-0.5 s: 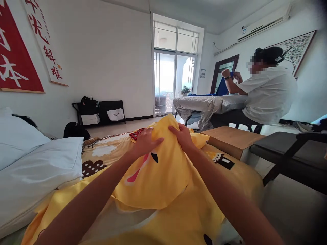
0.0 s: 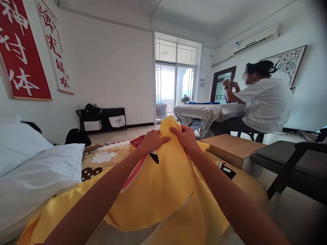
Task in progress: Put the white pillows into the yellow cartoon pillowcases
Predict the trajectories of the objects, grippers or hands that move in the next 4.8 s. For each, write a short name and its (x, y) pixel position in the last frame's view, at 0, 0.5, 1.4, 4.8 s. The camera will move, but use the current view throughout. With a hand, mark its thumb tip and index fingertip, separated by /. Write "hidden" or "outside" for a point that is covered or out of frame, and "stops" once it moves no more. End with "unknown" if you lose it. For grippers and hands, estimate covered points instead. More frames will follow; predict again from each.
yellow cartoon pillowcase: (151, 194) (149, 192) (148, 197) (104, 213)
white pillow: (133, 235) (131, 225) (127, 217) (118, 196)
left hand: (170, 137)/(164, 139) (162, 129)/(160, 133) (153, 129)/(150, 133) (90, 188)/(94, 190)
right hand: (169, 128)/(173, 132) (171, 145)/(173, 148) (192, 186)/(186, 188) (168, 206)/(168, 209)

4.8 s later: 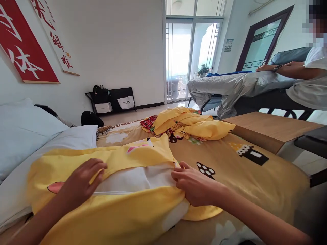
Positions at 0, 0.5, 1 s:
yellow cartoon pillowcase: (118, 197) (125, 175) (126, 179)
white pillow: (130, 181) (130, 187) (131, 191)
right hand: (186, 193)/(186, 196) (207, 212)/(206, 219) (204, 219)/(206, 225)

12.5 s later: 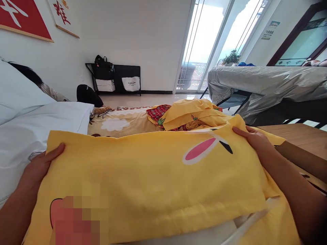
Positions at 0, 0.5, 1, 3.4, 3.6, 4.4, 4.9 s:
yellow cartoon pillowcase: (153, 197) (152, 200) (148, 211) (150, 229) (153, 229) (164, 233) (169, 241)
white pillow: (189, 236) (160, 195) (155, 199) (152, 195) (151, 196) (142, 213) (147, 214)
left hand: (69, 145)/(74, 150) (88, 153)/(83, 157) (100, 170)/(103, 162) (43, 235)/outside (38, 229)/outside (241, 233)/(239, 226) (240, 233)/(234, 225)
right hand: (231, 129)/(231, 127) (211, 140)/(212, 140) (199, 190)/(189, 170) (243, 208)/(240, 220) (256, 213)/(261, 225) (238, 214)/(232, 207) (238, 208)/(233, 209)

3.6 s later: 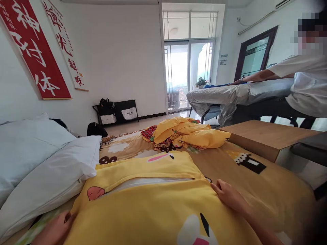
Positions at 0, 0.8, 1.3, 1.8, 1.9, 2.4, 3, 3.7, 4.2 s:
yellow cartoon pillowcase: (146, 201) (151, 197) (153, 200) (151, 200) (152, 202) (149, 202) (147, 203) (148, 204) (148, 208)
white pillow: (143, 182) (137, 188) (140, 187) (136, 183) (137, 184) (136, 186) (135, 187) (134, 188) (135, 190)
left hand: (80, 208)/(74, 223) (189, 185)/(191, 185) (189, 187)/(190, 186) (190, 184)/(188, 188) (190, 179)/(188, 183) (195, 180)/(189, 179) (191, 180)/(189, 181) (188, 174)/(188, 176) (191, 178)/(190, 177)
right hand: (210, 181)/(216, 190) (193, 180)/(192, 179) (192, 177)/(194, 181) (192, 177)/(194, 181) (192, 177)/(194, 181) (193, 177)/(193, 181) (192, 179)/(193, 182) (191, 180)/(189, 177) (192, 180)/(191, 181)

